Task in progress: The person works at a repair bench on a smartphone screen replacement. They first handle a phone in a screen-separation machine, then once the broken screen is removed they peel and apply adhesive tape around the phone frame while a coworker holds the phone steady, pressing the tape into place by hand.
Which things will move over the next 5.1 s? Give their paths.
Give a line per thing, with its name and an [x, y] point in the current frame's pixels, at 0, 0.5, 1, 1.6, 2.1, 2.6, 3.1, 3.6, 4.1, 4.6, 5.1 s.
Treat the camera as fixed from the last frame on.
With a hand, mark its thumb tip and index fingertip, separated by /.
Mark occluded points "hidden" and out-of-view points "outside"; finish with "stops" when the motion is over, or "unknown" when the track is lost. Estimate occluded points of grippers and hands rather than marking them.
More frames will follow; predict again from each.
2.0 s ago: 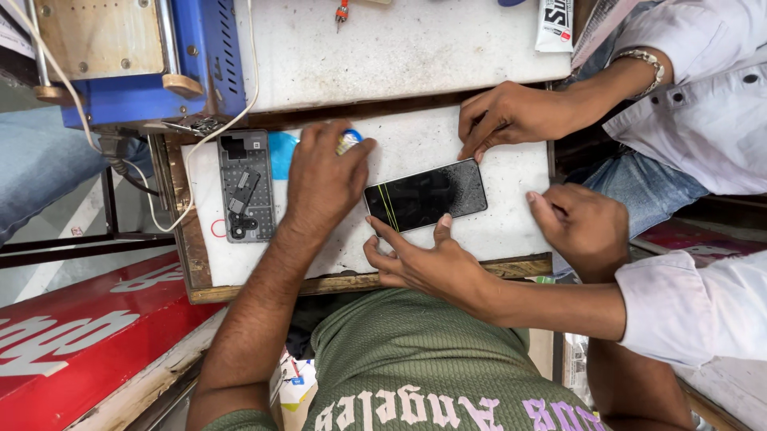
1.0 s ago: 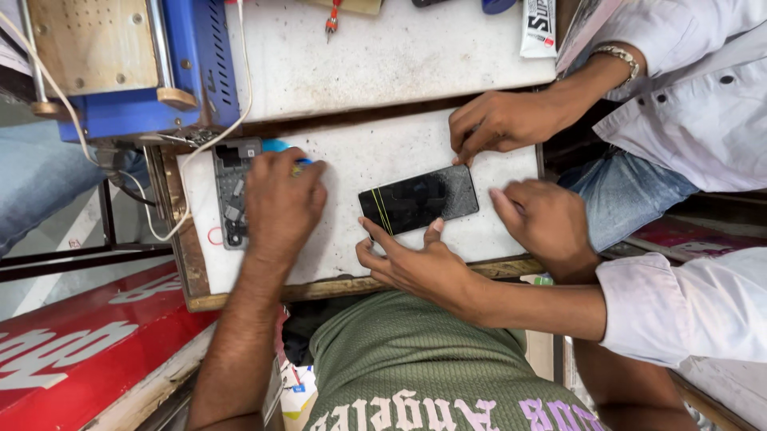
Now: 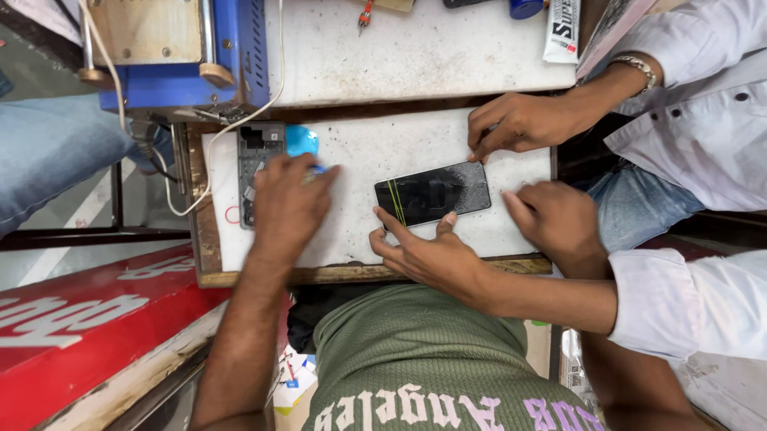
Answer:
blue wire spool: [313, 174] [391, 161] [306, 187] [335, 190] [355, 204] [373, 215] [406, 236] [417, 244] [415, 234] [405, 231] [415, 253]
left hand: [332, 196]/[343, 169] [396, 191]/[411, 167] [324, 207]/[336, 184] [347, 209]/[361, 189] [377, 214]/[381, 178] [393, 229]/[397, 186] [426, 253]/[440, 223] [423, 254]/[426, 215] [402, 239]/[415, 222] [400, 237]/[401, 222] [402, 251]/[418, 237]
right hand: [454, 217]/[389, 239] [456, 222]/[384, 244] [456, 219]/[393, 242] [459, 223]/[391, 244] [534, 180]/[521, 173] [602, 182]/[609, 177] [490, 236]/[484, 213] [442, 239]/[444, 236] [483, 233]/[477, 233] [495, 239]/[487, 236] [435, 262]/[428, 246]

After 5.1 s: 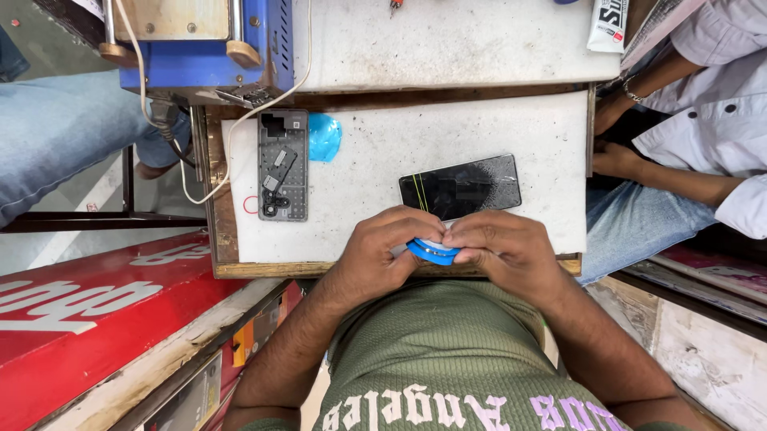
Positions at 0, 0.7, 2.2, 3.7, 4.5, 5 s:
left hand: [420, 247]/[438, 232] [436, 259]/[439, 242] [433, 255]/[436, 237] [441, 241]/[437, 231] [430, 238]/[442, 229] [426, 242]/[442, 231]
right hand: [454, 259]/[448, 242] [460, 239]/[471, 236] [459, 250]/[457, 230] [474, 250]/[474, 230] [455, 248]/[465, 238] [468, 256]/[480, 245]

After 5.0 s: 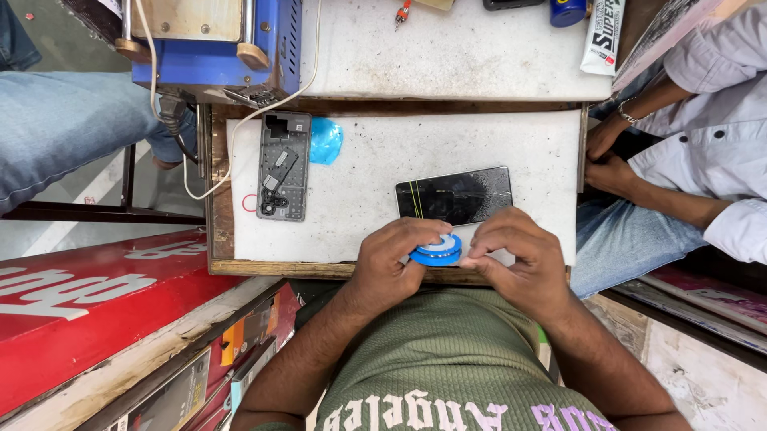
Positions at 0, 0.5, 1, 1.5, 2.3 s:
blue wire spool: [436, 249] [431, 251] [437, 250] [441, 248] [360, 212]
left hand: [420, 248]/[436, 237] [421, 250]/[429, 239] [425, 251]/[435, 244] [439, 255]/[435, 238] [359, 223]/[354, 203]
right hand: [460, 264]/[473, 254] [461, 261]/[465, 250] [506, 239]/[498, 240] [532, 240]/[527, 236] [572, 211]/[574, 213]

